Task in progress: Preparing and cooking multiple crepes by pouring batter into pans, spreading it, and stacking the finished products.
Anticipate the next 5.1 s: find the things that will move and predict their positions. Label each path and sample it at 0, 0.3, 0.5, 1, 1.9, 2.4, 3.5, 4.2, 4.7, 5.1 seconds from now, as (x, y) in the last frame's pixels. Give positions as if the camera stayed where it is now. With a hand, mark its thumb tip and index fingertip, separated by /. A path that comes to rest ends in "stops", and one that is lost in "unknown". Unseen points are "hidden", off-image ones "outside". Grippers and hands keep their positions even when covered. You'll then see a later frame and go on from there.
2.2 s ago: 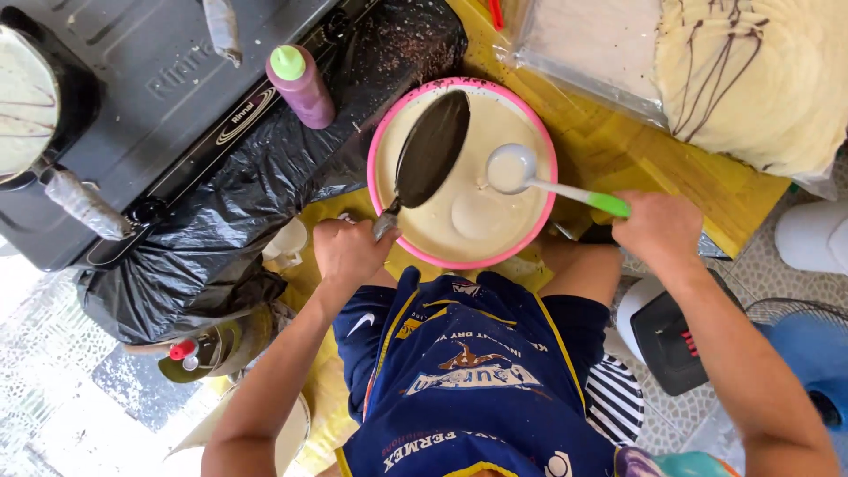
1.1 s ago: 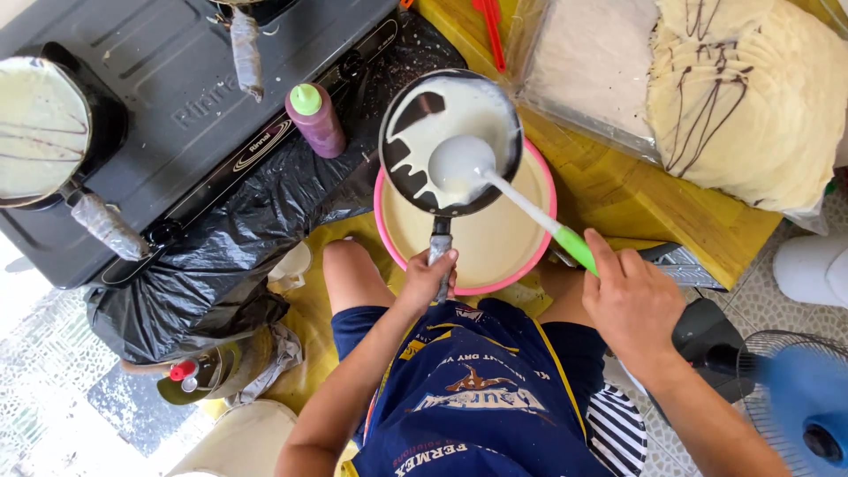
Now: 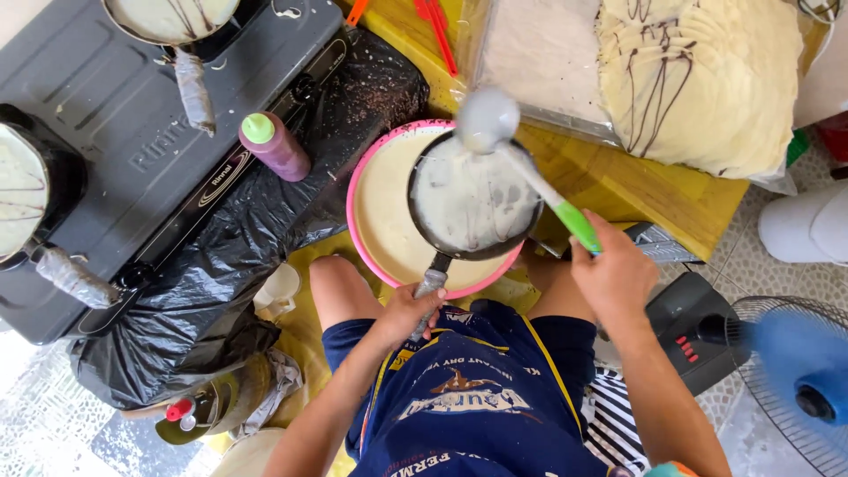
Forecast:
small black frying pan with wrapped handle: (474, 195) (442, 186) (463, 201) (432, 199) (164, 170) (175, 123) stops
ladle with green handle: (537, 179) (538, 230) (521, 251) (510, 279) (498, 277) (506, 281) stops
thin crepe with chocolate lines: hidden hidden hidden hidden hidden (651, 38) outside outside outside outside
left hand: (442, 288)/(435, 303) (392, 263)/(363, 272) (377, 259)/(371, 263) (417, 289)/(406, 299) (213, 242)/(237, 256) (448, 186)/(427, 162) outside unknown
right hand: (574, 244)/(585, 213) (580, 270)/(581, 245) (562, 283)/(553, 258) (529, 290)/(523, 273) (518, 269)/(523, 258) (691, 77)/(694, 93) (676, 15)/(671, 15) unknown

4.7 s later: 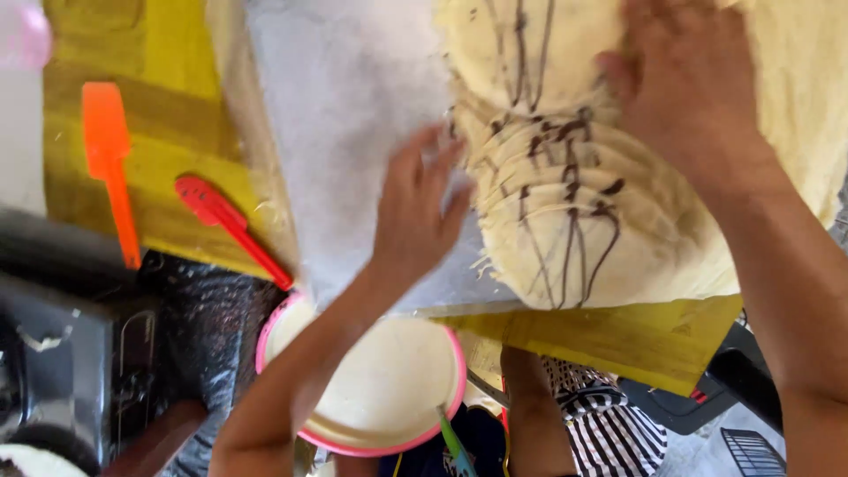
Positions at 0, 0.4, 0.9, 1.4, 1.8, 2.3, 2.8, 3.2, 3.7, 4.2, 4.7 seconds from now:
small black frying pan with wrapped handle: (26, 464) (26, 464) (26, 464) outside outside outside stops
small black frying pan with wrapped handle: outside outside outside outside outside (222, 462) outside outside (390, 113) outside outside
chocolate squeeze bottle with green cap: (156, 444) (156, 444) (156, 444) (156, 444) (156, 444) (156, 444) (156, 444) (156, 444) (156, 444) (177, 450) (201, 458)
left hand: (469, 180)/(457, 132) outside/(349, 468) outside outside outside outside outside outside outside outside outside
right hand: (609, 43)/outside (521, 227)/(512, 185) outside/(254, 463) outside outside outside (766, 105)/(835, 14) (840, 36)/outside (694, 69)/(708, 31) outside (194, 441)/(182, 401)

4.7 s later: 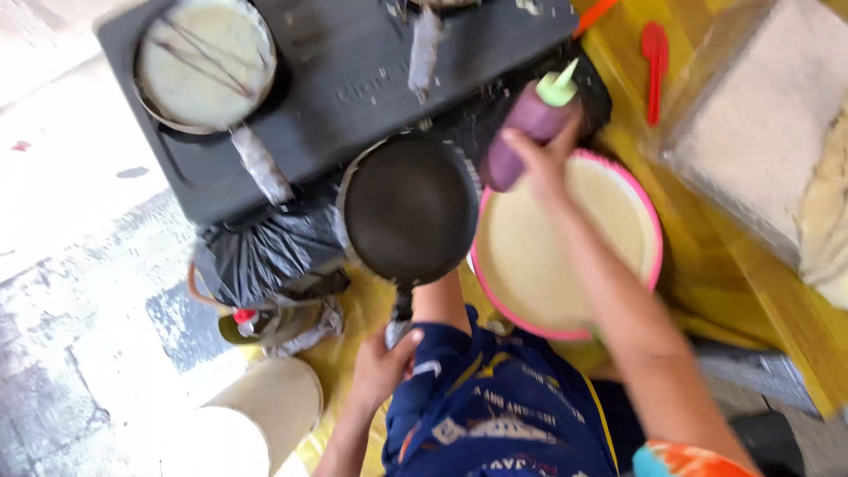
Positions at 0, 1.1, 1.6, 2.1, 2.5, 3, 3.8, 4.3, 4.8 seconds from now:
small black frying pan with wrapped handle: (409, 208) (475, 181) (364, 216) (532, 214) (547, 210) (561, 204) (584, 166) (613, 241) (604, 228)
ladle with green handle: (602, 333) (602, 333) (609, 309) (615, 286) (698, 273) (656, 258) (671, 253) (667, 251) (699, 262)
chocolate squeeze bottle with green cap: (530, 130) (634, 165) (446, 127) stops
left hand: (417, 329)/(408, 345) (460, 330)/(449, 328) (404, 320)/(391, 302) (481, 293)/(460, 304) (489, 274)/(454, 281) (507, 253)/(491, 273) (544, 263)/(537, 278) (556, 288)/(533, 302) (534, 298)/(512, 307)
right hand: (492, 129)/(549, 93) (598, 179)/(655, 113) (470, 188)/(499, 150) (618, 294)/(621, 291) (732, 304)/(739, 299) (698, 308)/(695, 278) (711, 321)/(712, 291) (682, 317)/(694, 291) (717, 337)/(726, 312)

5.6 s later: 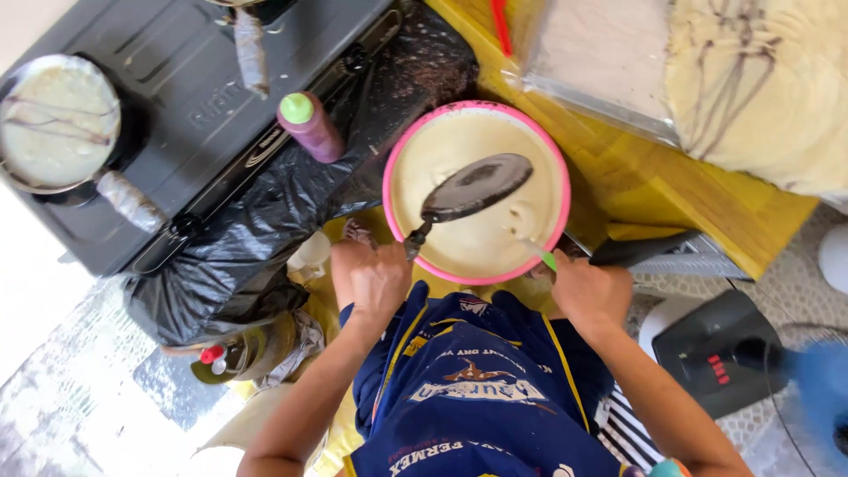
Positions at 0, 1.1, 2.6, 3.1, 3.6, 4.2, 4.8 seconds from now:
small black frying pan with wrapped handle: (477, 187) (411, 85) outside stops
small black frying pan with wrapped handle: hidden outside outside outside outside (208, 197) (399, 210)
chocolate squeeze bottle with green cap: (311, 127) (311, 127) (311, 127) (311, 127) (311, 127) (311, 127) (475, 225)
left hand: (394, 251)/(395, 260) (392, 201)/(380, 235) unknown
right hand: (565, 273)/(556, 259) outside/(263, 8) (746, 114)/(781, 69) (834, 8)/outside (506, 132)/(495, 147) (358, 174)/(406, 131) (459, 238)/(475, 185)

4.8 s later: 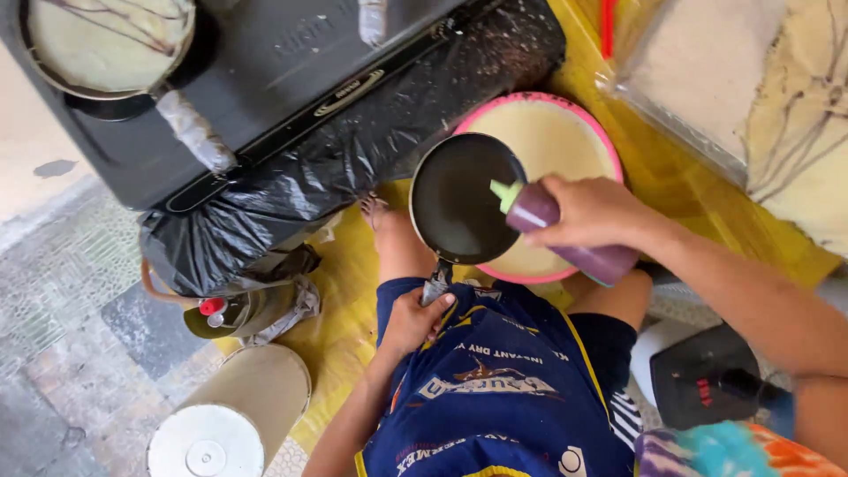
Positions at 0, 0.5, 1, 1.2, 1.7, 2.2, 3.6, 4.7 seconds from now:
small black frying pan with wrapped handle: (468, 199) (547, 231) (327, 169) (177, 220) (474, 203) (491, 190) (508, 155) (579, 208)
ladle with green handle: (588, 275) (588, 275) (588, 275) (588, 275) (577, 258) hidden (635, 178) (683, 217)
chocolate squeeze bottle with green cap: (563, 231) (643, 269) (500, 115) (416, 97) (394, 88) stops
left hand: (448, 299)/(436, 313) (503, 314)/(484, 329) (365, 315)/(363, 320) (311, 344)/(304, 343) (439, 300)/(419, 298) (451, 275)/(424, 290) (469, 236)/(470, 260) (517, 292)/(505, 298)
right hand: (528, 239)/(546, 187) (609, 284)/(629, 240) (476, 138)/(498, 90) (394, 121)/(429, 74) (575, 264)/(577, 268) (574, 220)/(572, 227) (666, 237)/(667, 203) (697, 294)/(708, 260)

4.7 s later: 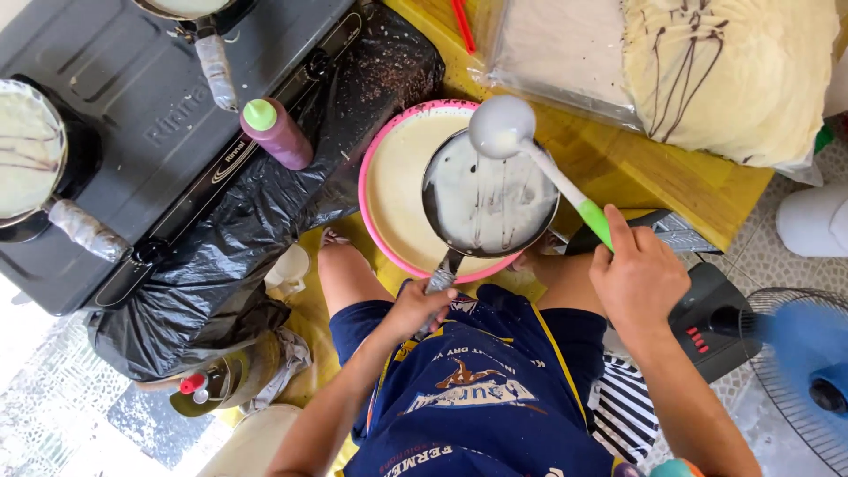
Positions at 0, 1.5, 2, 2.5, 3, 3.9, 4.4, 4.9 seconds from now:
small black frying pan with wrapped handle: (19, 152) (19, 152) (19, 152) (19, 152) outside (503, 86) outside outside
small black frying pan with wrapped handle: (490, 192) (449, 169) (457, 176) (443, 163) (417, 195) outside hidden hidden
ladle with green handle: (554, 176) (576, 184) (530, 235) (513, 264) (515, 267) (520, 274) stops
left hand: (454, 290)/(447, 299) (416, 257)/(398, 264) (381, 243)/(381, 249) (424, 253)/(415, 267) (402, 319)/(403, 337) (55, 262)/(88, 262) unknown
right hand: (611, 245)/(607, 209) (613, 253)/(623, 221) (563, 265)/(554, 241) (521, 278)/(530, 258) (69, 230)/(72, 246) (567, 212)/(530, 192) (709, 88)/(738, 44) (758, 21)/outside

